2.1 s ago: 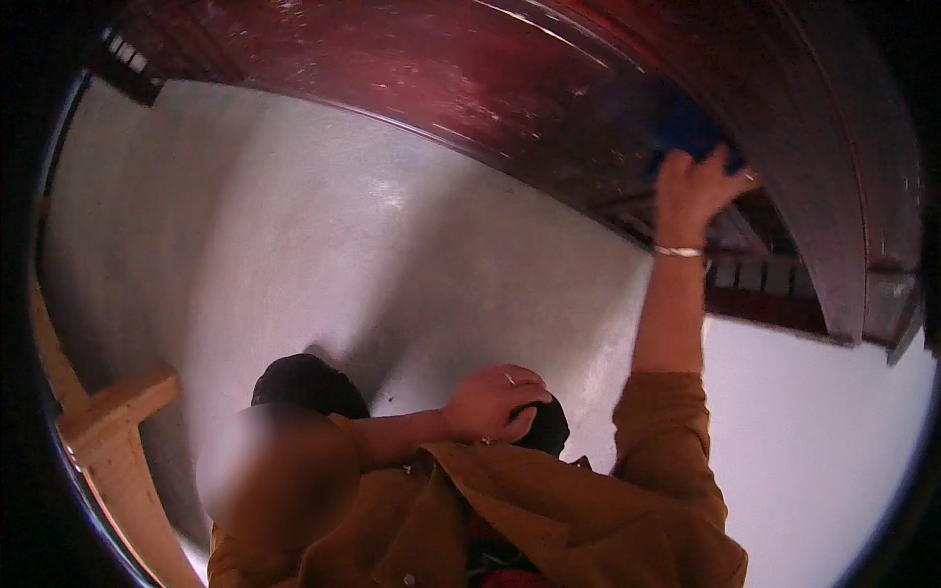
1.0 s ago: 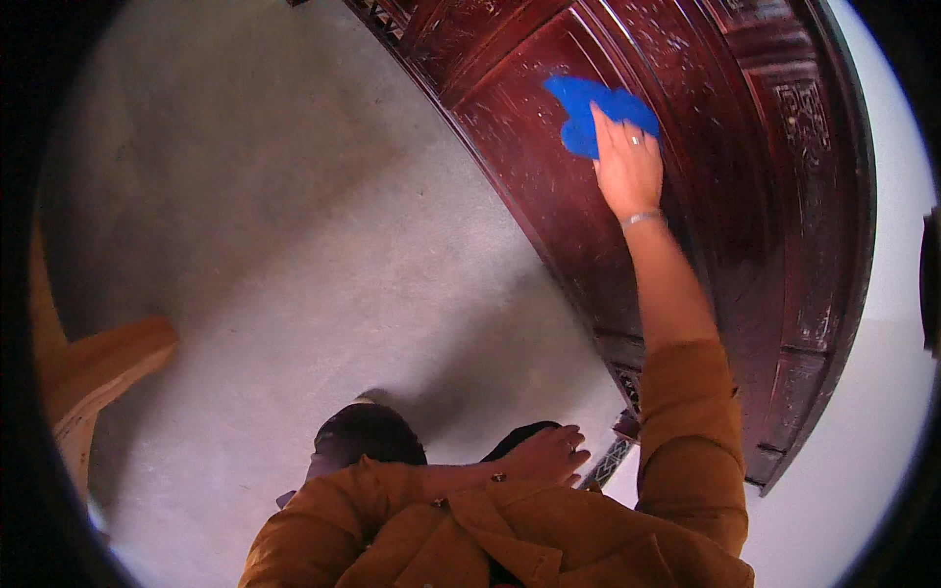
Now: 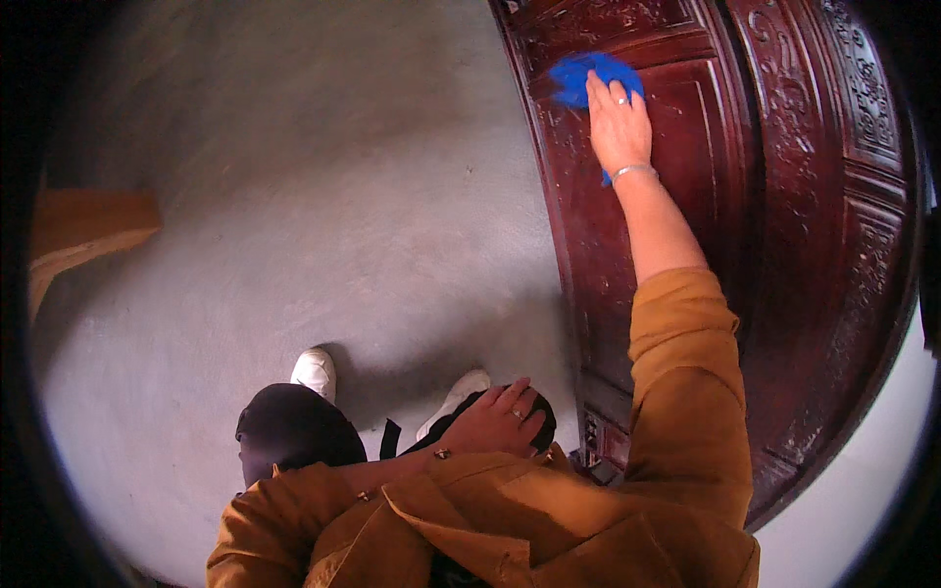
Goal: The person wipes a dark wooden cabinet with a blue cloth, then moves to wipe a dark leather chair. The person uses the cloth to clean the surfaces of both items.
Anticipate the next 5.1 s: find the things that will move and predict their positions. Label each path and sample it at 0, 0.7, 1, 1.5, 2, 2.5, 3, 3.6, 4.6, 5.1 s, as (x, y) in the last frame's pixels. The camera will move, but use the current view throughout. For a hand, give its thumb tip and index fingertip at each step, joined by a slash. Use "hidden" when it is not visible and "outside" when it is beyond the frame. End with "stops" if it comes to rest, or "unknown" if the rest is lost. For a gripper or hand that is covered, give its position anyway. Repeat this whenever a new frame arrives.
blue cloth: (594, 79) (552, 43) (548, 188) (557, 228) (567, 289) (677, 139) (602, 166) (664, 214) (682, 348) (688, 345)
left hand: (535, 448)/(538, 415) (537, 421)/(540, 397) (541, 424)/(546, 399) (546, 444)/(552, 421) (551, 453)/(558, 425) (543, 463)/(555, 434) (541, 454)/(548, 436) (529, 469)/(546, 444) (520, 487)/(546, 457) (507, 490)/(535, 461)
right hand: (595, 119)/(589, 92) (552, 82)/(544, 65) (550, 218)/(544, 203) (564, 245)/(559, 231) (577, 314)/(572, 296) (653, 189)/(656, 156) (613, 207)/(609, 184) (651, 275)/(651, 249) (659, 375)/(681, 361) (665, 348)/(683, 352)

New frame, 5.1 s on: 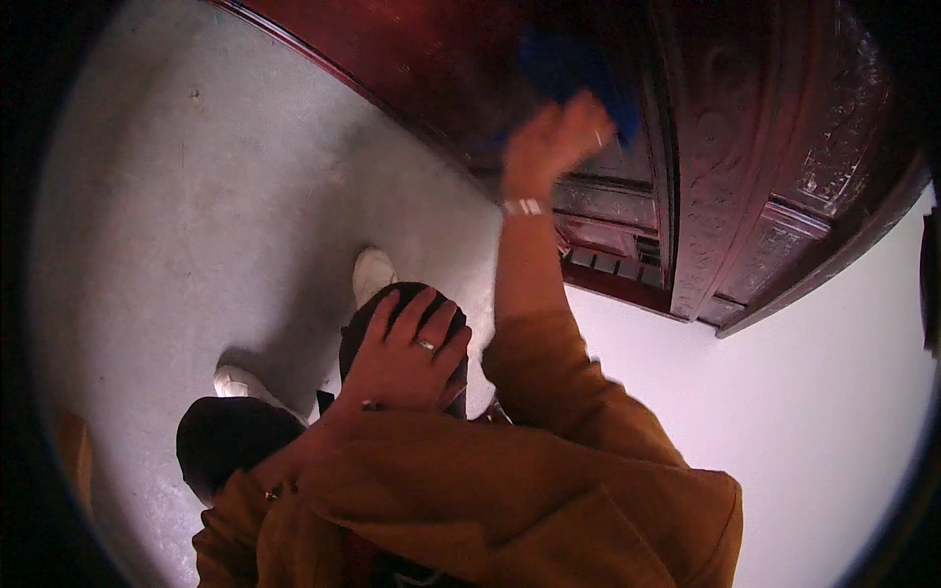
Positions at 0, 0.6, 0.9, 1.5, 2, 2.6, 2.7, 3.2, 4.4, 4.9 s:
blue cloth: (579, 82) outside outside (378, 63) (313, 31) (461, 172) (462, 180) (442, 174) (591, 229) (555, 204)
left hand: (455, 381)/(460, 332) (464, 374)/(473, 327) (461, 332)/(457, 301) (444, 301)/(451, 273) (460, 325)/(469, 294) (453, 332)/(458, 315) (452, 341)/(464, 323) (451, 347)/(467, 325) (465, 365)/(473, 330) (459, 367)/(474, 340)
right hand: (549, 99)/(579, 94) (662, 165)/(668, 161) outside (416, 78)/(400, 59) (325, 47)/(323, 36) (460, 186)/(457, 182) (465, 201)/(461, 199) (452, 193)/(448, 189) (615, 235)/(609, 218) (569, 196)/(587, 199)

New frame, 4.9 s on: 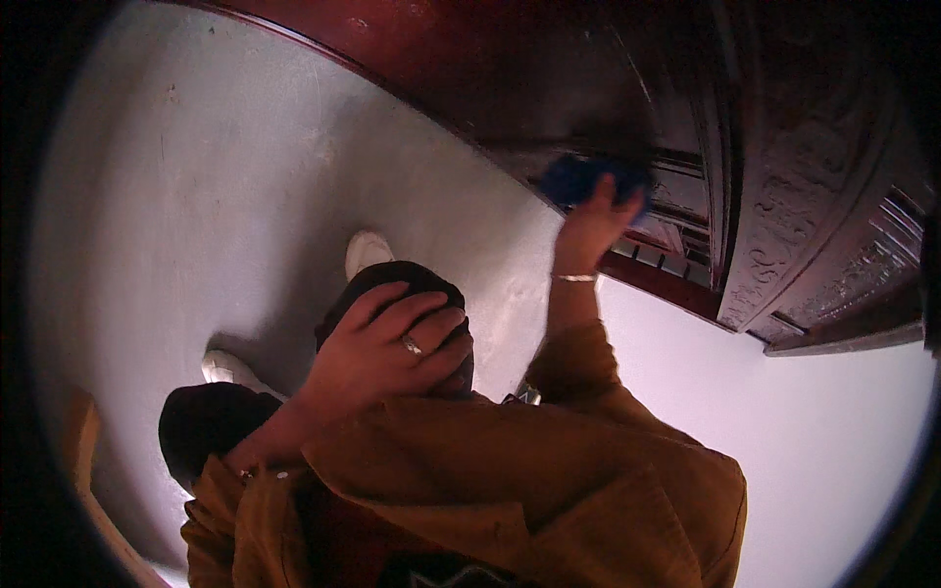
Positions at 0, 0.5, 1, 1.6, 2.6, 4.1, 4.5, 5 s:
blue cloth: (593, 184) (471, 155) (516, 180) (386, 115) (447, 142) hidden hidden hidden
left hand: (441, 373)/(462, 342) (426, 368)/(460, 351) (433, 361)/(459, 346) (405, 351)/(435, 332) (421, 359)/(451, 338) (177, 435)/(127, 404) (104, 377)/(74, 310) unknown
right hand: (609, 174)/(632, 181) (503, 151)/(501, 145) (549, 182)/(544, 171) (419, 109)/(413, 101) (494, 130)/(480, 120) unknown

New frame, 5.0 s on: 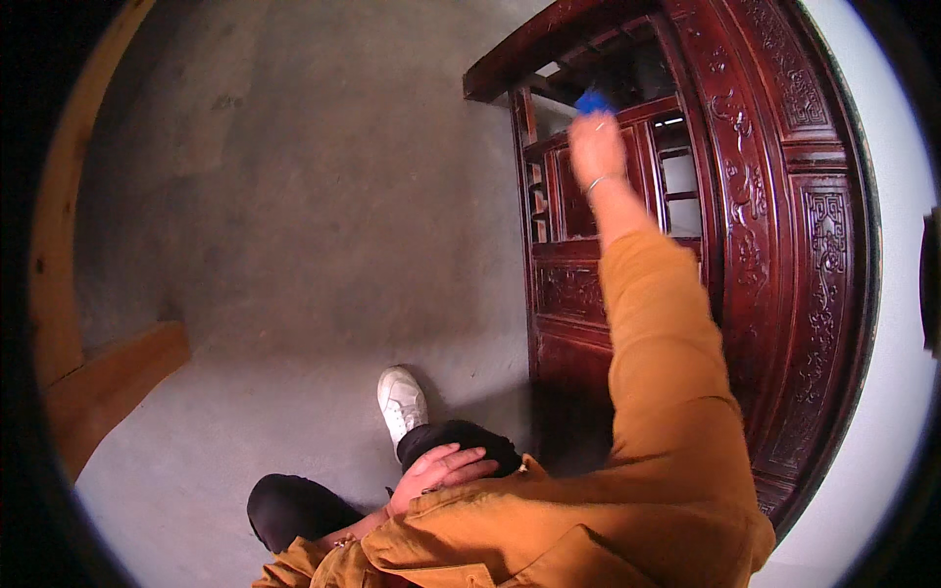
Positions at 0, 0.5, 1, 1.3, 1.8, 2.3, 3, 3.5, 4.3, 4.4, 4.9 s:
blue cloth: (593, 103) (653, 29) (660, 75) (641, 104) (628, 58) (576, 91) (664, 168) (618, 81) (527, 126) (525, 127) (528, 96)
left hand: (468, 509)/(491, 468) (483, 488)/(507, 462) (460, 496)/(486, 477) (452, 507)/(474, 485) (474, 479)/(499, 461) (477, 485)/(500, 454) (462, 494)/(483, 470) (462, 489)/(479, 457) (454, 469)/(474, 433) (459, 468)/(476, 431) (470, 450)/(482, 425)
right hand: (585, 136)/(587, 135) (649, 52)/(650, 52) (674, 92)/(675, 78) (632, 132)/(635, 128) (626, 68)/(631, 70) (598, 97)/(607, 94) (671, 195)/(677, 173) (633, 73)/(634, 72) (527, 131)/(540, 124) (522, 138)/(536, 129) (533, 101)/(544, 103)

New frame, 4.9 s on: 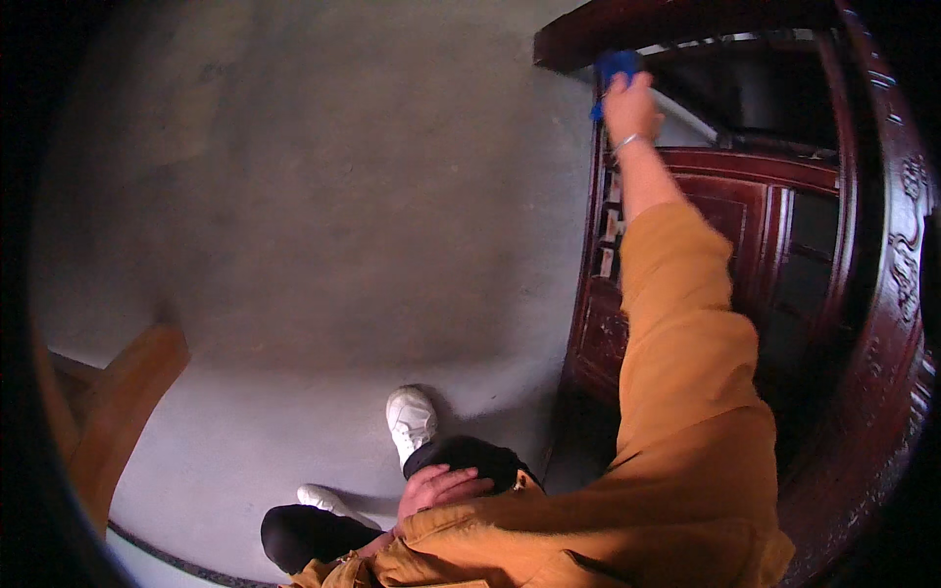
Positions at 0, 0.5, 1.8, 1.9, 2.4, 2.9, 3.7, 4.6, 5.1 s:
blue cloth: (616, 72) (615, 85) (704, 275) (692, 311) (769, 396) (762, 275) (629, 141) (580, 181) (604, 289)
left hand: (470, 512)/(487, 492) (459, 514)/(473, 490) outside/(456, 581) outside/(458, 582) (428, 583)/(458, 569) (427, 587)/(456, 569) (460, 556)/(487, 526) (455, 554)/(477, 526) (451, 565)/(470, 545)
right hand: (622, 81)/(635, 85) (582, 109)/(585, 105) (712, 300)/(717, 286) (732, 317)/(734, 302) (767, 414)/(777, 389) (760, 299)/(774, 279) (694, 157)/(686, 149) (591, 188)/(590, 182) (600, 318)/(602, 311)

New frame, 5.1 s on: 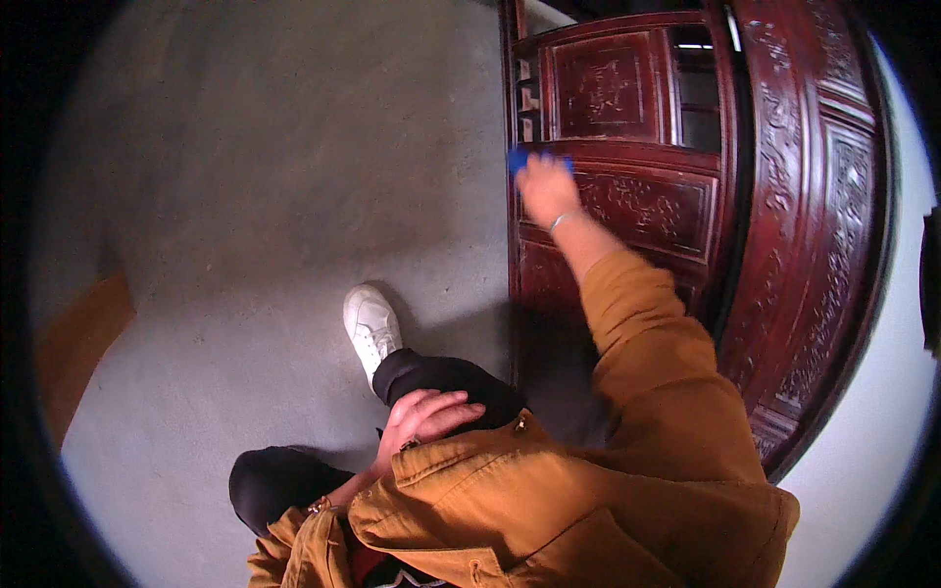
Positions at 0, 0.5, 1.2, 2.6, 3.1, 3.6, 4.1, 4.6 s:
blue cloth: (529, 162) (680, 74) (617, 101) (528, 61) (503, 99) (461, 175) (382, 343) (558, 416)
left hand: (464, 453)/(475, 414) (474, 463)/(465, 442) (452, 463)/(448, 431) (427, 393)/(416, 358) (437, 389)/(432, 357) (404, 403)/(392, 354) (393, 513)/(381, 495) outside/(300, 571)
right hand: (531, 188)/(532, 183) (653, 92)/(652, 88) (608, 127)/(612, 118) (528, 83)/(519, 78) (502, 124)/(505, 122) (454, 300)/(452, 297) (387, 324)/(376, 318) (586, 391)/(569, 383)

